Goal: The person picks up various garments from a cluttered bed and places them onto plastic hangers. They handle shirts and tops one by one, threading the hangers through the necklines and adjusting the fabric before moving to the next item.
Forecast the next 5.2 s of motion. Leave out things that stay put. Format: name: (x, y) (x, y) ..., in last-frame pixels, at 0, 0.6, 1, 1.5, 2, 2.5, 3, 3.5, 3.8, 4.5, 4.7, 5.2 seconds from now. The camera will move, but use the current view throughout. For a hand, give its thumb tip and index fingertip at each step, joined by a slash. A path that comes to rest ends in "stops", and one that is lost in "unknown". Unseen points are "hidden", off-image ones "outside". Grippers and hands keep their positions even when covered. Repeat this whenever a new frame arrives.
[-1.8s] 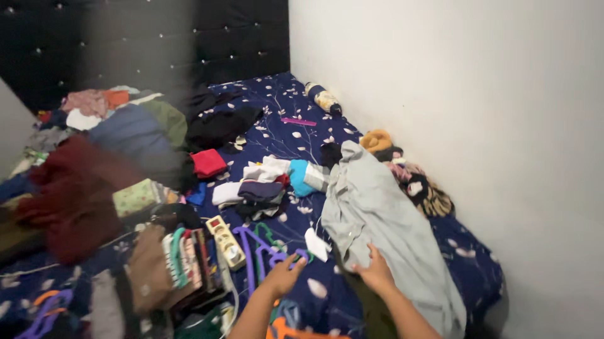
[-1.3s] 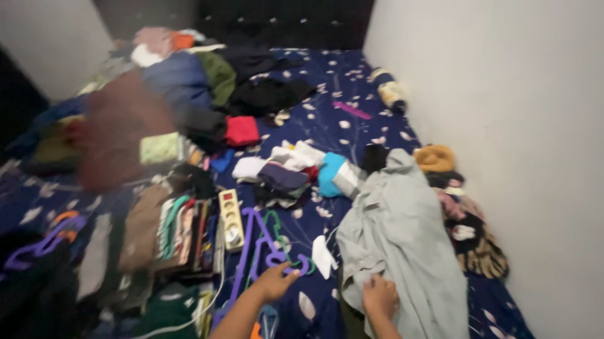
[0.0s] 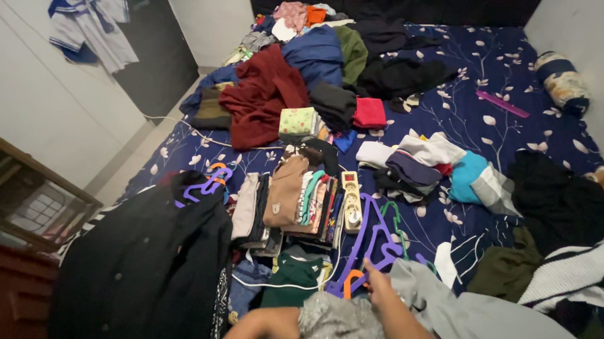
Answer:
grey sequined top: (415, 313) (430, 318) (439, 315) (454, 330) (440, 323) (428, 307) (424, 322) outside outside outside (386, 336) (362, 337)
purple plastic hanger: (372, 243) (425, 201) (537, 215) (536, 186) (526, 266) (577, 185) (366, 227) (446, 210) (514, 218) (362, 230) (398, 268) (476, 218)
orange plastic hanger: (353, 282) (423, 277) (420, 249) (379, 275) (369, 266) (402, 232) outside stops
left hand: outside/(308, 332) (350, 293)/(350, 282) (389, 283)/(392, 258) (468, 282)/(453, 265) (430, 259)/(421, 253) (394, 231)/(399, 232) (351, 251)/(363, 252) (403, 324)/(408, 306) outside (362, 300)/(369, 296) (323, 276)/(328, 275) (361, 302)/(359, 296)
right hand: (362, 256)/(362, 271) (444, 242)/(449, 236) (525, 246)/(527, 243) (535, 242)/(532, 244) (513, 274)/(517, 275) (563, 248)/(553, 247) (407, 252)/(395, 239) (492, 263)/(474, 261) (492, 272)/(487, 273) (410, 289)/(405, 285) (458, 317)/(452, 310) (453, 269)/(445, 269)

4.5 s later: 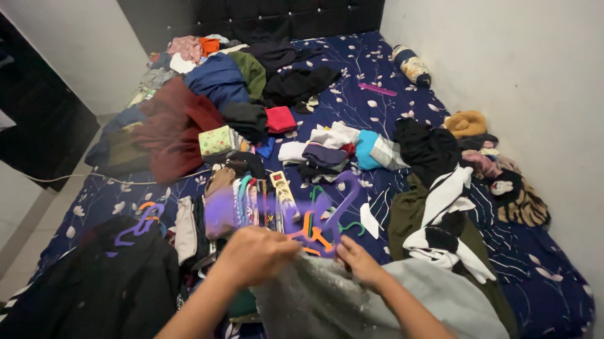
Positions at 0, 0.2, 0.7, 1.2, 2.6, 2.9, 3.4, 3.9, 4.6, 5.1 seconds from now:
grey sequined top: (363, 301) (341, 300) (319, 307) (327, 307) (343, 295) (358, 295) (363, 299) (365, 302) (352, 307) outside
purple plastic hanger: (293, 217) (332, 239) (365, 174) (308, 220) (394, 228) (390, 249) (410, 261) (402, 271) (363, 249) (205, 267)
left hand: (289, 257)/(294, 252) (256, 251)/(259, 249) (294, 263)/(292, 259) (278, 274)/(271, 270) (303, 226)/(288, 195) (302, 266)/(296, 255) (308, 261)/(300, 253) (312, 263)/(308, 254) (291, 265)/(282, 247) (110, 317)/(123, 292)
right hand: (339, 247)/(336, 246) (381, 256)/(377, 253) (357, 215)/(352, 217) (352, 244)/(352, 234) (411, 259)/(400, 259) (420, 272)/(411, 266) (435, 282)/(429, 278) (439, 293)/(427, 286) (383, 267)/(376, 235) (307, 250)/(302, 226)

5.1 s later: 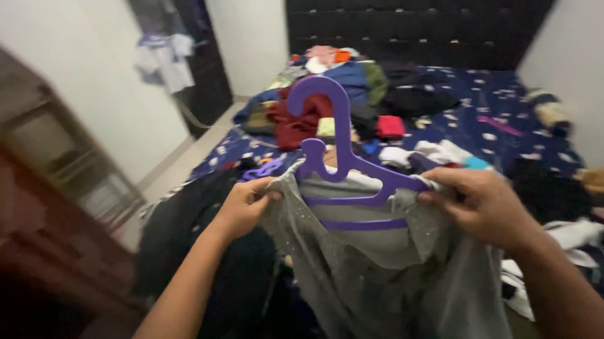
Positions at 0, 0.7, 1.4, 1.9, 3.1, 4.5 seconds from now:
grey sequined top: (387, 268) (148, 321) (55, 298) (35, 267) outside (223, 170)
purple plastic hanger: (344, 188) (205, 171) (97, 100) (15, 117) (58, 122) (256, 119)
left hand: (277, 197)/(286, 187) (133, 195)/(139, 171) (2, 100)/outside outside outside (202, 146)/(192, 138)
right hand: (424, 201)/(424, 186) (262, 137)/(253, 139) (233, 106)/(255, 110) (256, 52)/(265, 53) (72, 142)/(90, 141) (261, 122)/(271, 105)

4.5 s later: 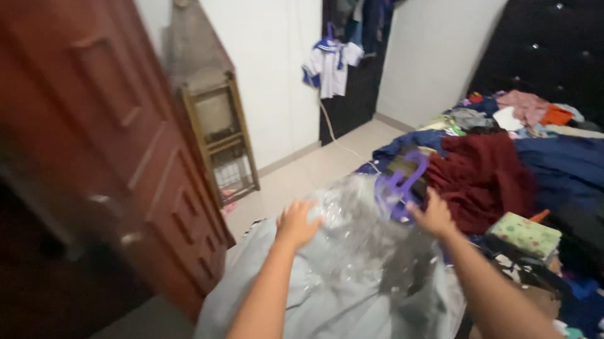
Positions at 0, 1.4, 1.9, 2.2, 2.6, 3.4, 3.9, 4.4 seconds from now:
grey sequined top: (335, 268) (370, 275) stops
purple plastic hanger: (398, 188) (400, 248) stops
left hand: (323, 220)/(315, 202) outside outside outside outside outside outside outside
right hand: (407, 205)/(430, 186) outside outside outside outside unknown

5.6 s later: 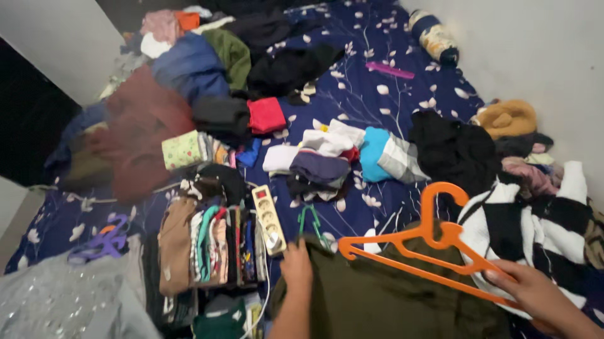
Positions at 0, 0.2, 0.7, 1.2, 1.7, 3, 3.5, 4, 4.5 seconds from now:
orange plastic hanger: (427, 252) (407, 250) (343, 229) (312, 238) (337, 279) hidden hidden hidden outside
olive green top: (387, 297) (398, 306) outside outside outside hidden hidden hidden hidden
left hand: (302, 257)/(303, 242) (315, 251)/(322, 218) (314, 248)/(312, 253) (264, 250)/(267, 242) (280, 278)/(290, 252) unknown
right hand: (489, 271)/(483, 271) (451, 265)/(445, 261) (454, 222)/(454, 221) (423, 329)/(434, 324) (510, 281)/(524, 279) unknown

